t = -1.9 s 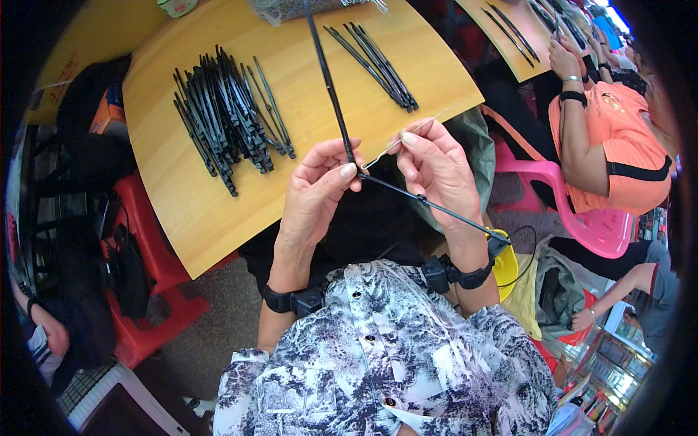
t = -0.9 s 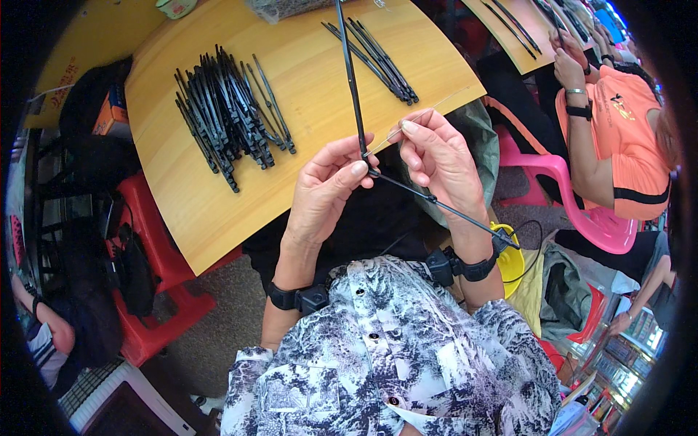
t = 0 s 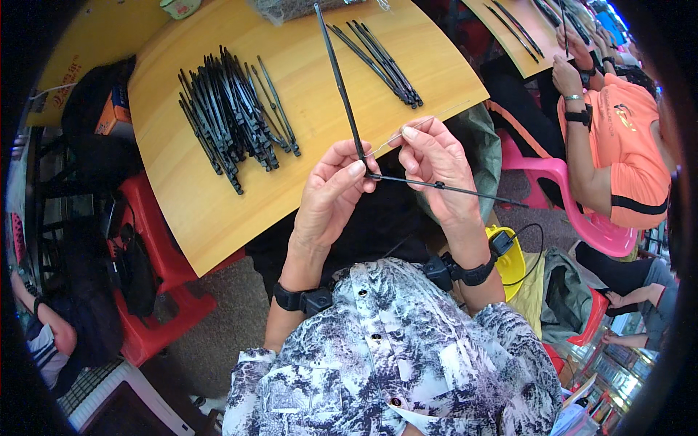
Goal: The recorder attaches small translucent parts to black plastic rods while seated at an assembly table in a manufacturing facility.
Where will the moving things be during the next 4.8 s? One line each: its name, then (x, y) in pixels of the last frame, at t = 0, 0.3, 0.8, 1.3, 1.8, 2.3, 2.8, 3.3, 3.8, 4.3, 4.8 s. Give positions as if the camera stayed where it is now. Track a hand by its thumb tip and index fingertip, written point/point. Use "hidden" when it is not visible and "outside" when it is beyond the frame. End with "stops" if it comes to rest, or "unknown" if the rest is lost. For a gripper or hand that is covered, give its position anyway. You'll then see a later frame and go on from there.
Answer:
black hinged rod: (366, 173) (358, 165) (367, 175) (390, 161) (403, 154) (402, 132) (388, 128) (388, 133) (378, 116) (373, 78) (367, 73)
thin silvery hooked wire: (399, 135) (393, 136) (426, 122) (436, 128) (439, 124) hidden hidden hidden hidden hidden hidden
left hand: (358, 164)/(366, 146) (352, 151)/(356, 142) (366, 163)/(365, 157) (382, 162)/(383, 163) (402, 159)/(397, 156) (389, 156)/(390, 154) (376, 153)/(372, 152) (384, 154)/(381, 158) (382, 132)/(378, 136) (360, 127)/(352, 104) (366, 105)/(353, 84)
right hand: (416, 127)/(410, 130) (414, 134)/(403, 128) (435, 128)/(420, 113) (442, 118)/(435, 120) (443, 120)/(433, 121) (415, 132)/(407, 125) (393, 139)/(398, 139) (408, 154)/(406, 142) (395, 155)/(407, 149) (376, 104)/(380, 97) (378, 78)/(392, 77)

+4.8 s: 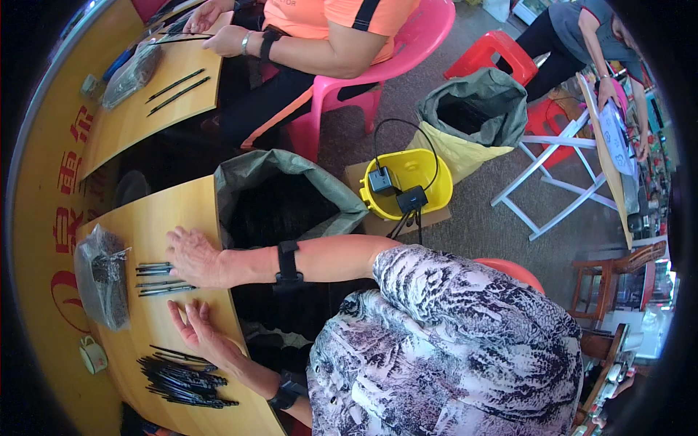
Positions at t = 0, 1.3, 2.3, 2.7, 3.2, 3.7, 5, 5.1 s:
black hinged rod: (183, 355) (177, 341) (156, 351) (166, 333) (167, 329) (168, 328) (218, 336) (218, 336)
thin silvery hooked wire: hidden hidden hidden hidden (120, 245) (129, 248) (187, 300) (187, 299)
left hand: (187, 306)/(174, 300) (216, 322)/(211, 304) (193, 338)/(187, 327) (200, 336)/(195, 324) (202, 333)/(198, 322) (201, 333)/(192, 322) (222, 337)/(205, 319) (222, 336)/(205, 318)
right hand: (175, 273)/(179, 257) (186, 339)/(183, 328) (162, 345)/(167, 338) (116, 238)/(123, 236) (123, 234)/(128, 224) (143, 238)/(149, 227) (188, 298)/(189, 301) (188, 297)/(190, 301)

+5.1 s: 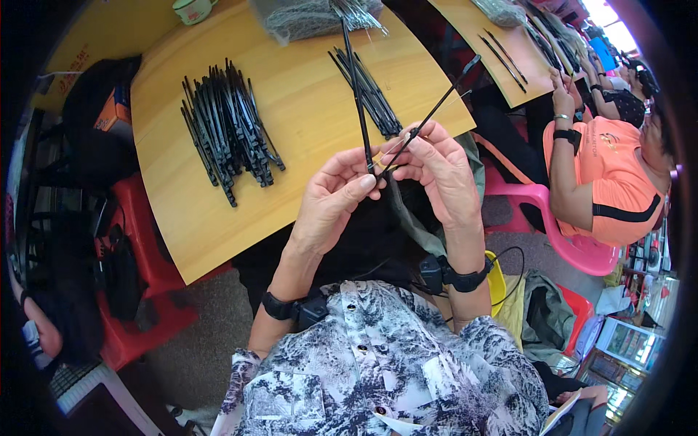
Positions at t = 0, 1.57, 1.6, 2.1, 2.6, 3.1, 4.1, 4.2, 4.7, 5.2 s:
black hinged rod: (376, 174) (384, 163) (385, 163) (384, 161) (386, 152) (368, 120) (351, 91) stops
black hinged rod: hidden hidden hidden hidden hidden hidden hidden hidden (277, 100) (299, 111)
left hand: (370, 178)/(373, 150) (375, 169)/(377, 168) (377, 169)/(378, 168) (380, 167)/(381, 168) (383, 163)/(385, 159) (369, 147)/(372, 141) (362, 144)/(361, 125) (364, 144)/(362, 125) (361, 142)/(362, 125) (331, 144)/(342, 133)
right hand: (419, 135)/(408, 135) (432, 128)/(419, 133) (431, 129)/(418, 135) (421, 137)/(408, 137) (401, 142)/(399, 140) (366, 130)/(372, 116) (261, 133)/(273, 111) (253, 138)/(271, 121) (290, 133)/(303, 130) (342, 129)/(346, 131)

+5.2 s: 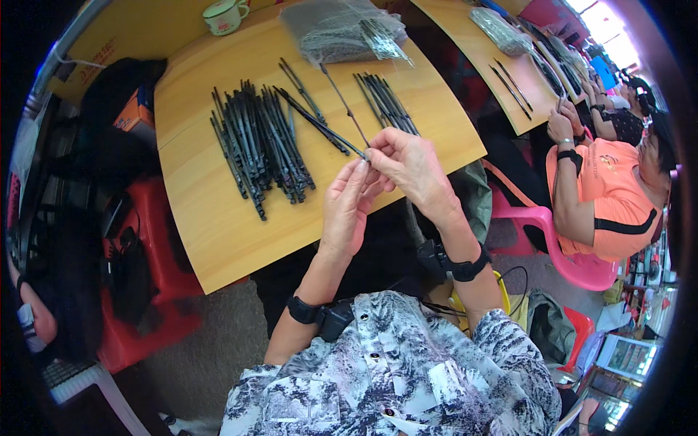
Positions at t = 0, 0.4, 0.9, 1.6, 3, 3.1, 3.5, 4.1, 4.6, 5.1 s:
black hinged rod: (333, 133) (335, 138) (353, 132) (384, 173) (400, 195) (400, 194) (398, 199) (391, 197) (392, 199) (414, 186)
thin silvery hooked wire: hidden hidden hidden (425, 131) (427, 161) (428, 160) (426, 161) (438, 149) (446, 160) (445, 168)
left hand: (361, 166)/(370, 157) (357, 164)/(367, 160) (373, 170)/(385, 167) (386, 181)/(392, 170) (398, 198)/(400, 173) (396, 197)/(399, 174) (391, 196)/(398, 173) (384, 185)/(389, 177) (388, 195)/(390, 189) (412, 190)/(412, 188)
right hand: (372, 154)/(375, 155) (406, 124)/(408, 125) (411, 96)/(415, 101) (440, 155)/(440, 155) (429, 164)/(423, 168) (429, 165)/(423, 168) (428, 167)/(422, 170) (431, 162)/(425, 165) (469, 151)/(452, 152) (456, 160)/(445, 162)

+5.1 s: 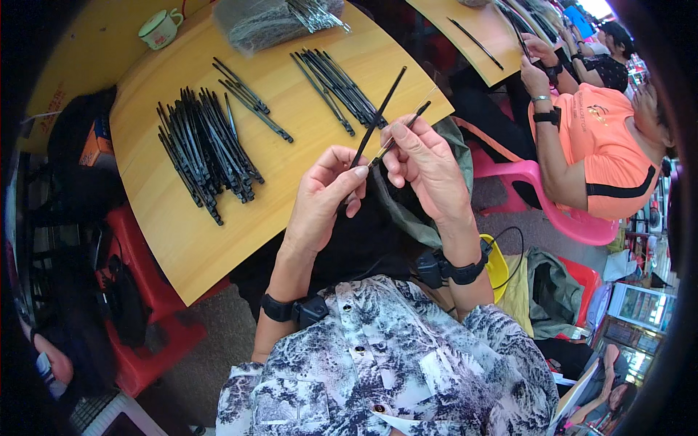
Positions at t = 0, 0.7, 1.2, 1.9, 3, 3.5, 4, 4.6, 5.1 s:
black hinged rod: (363, 163) (362, 155) (348, 133) (339, 85) hidden hidden hidden hidden hidden
black hinged rod: (241, 86) (241, 86) (241, 86) (241, 86) (283, 90) (310, 100) (307, 106) (319, 135) (323, 146)
thin silvery hooked wire: hidden hidden hidden hidden hidden hidden (336, 20) (379, 66) hidden
left hand: (362, 168)/(363, 165) (358, 165)/(359, 162) (352, 156)/(354, 152) (320, 146)/(319, 126) (315, 139)/(319, 123) (315, 147)/(319, 134) (314, 148)/(319, 131) (320, 152)/(325, 134) (318, 157)/(321, 134)
right hand: (406, 126)/(395, 130) (383, 147)/(375, 137) (357, 136)/(358, 122) (335, 85)/(340, 74) (312, 125)/(316, 121) (346, 102)/(346, 101) (349, 41)/(354, 41) (399, 87)/(403, 94) unknown

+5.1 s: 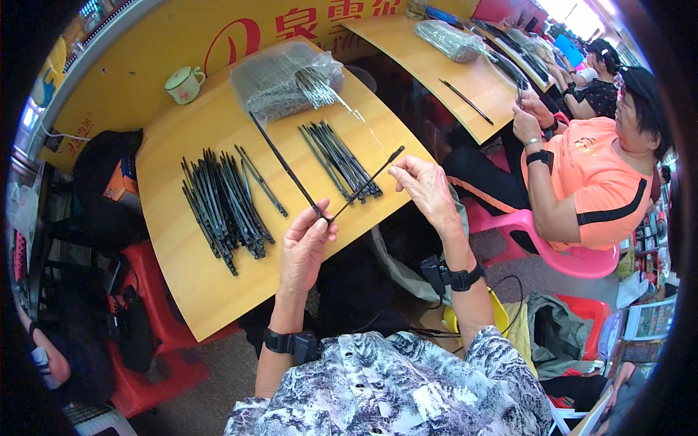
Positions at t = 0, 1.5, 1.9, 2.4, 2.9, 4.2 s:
black hinged rod: (325, 213) hidden (351, 249) (345, 255) (331, 246) (353, 233)
thin silvery hooked wire: hidden (378, 199) (373, 202) (375, 199) (394, 211) (380, 202)

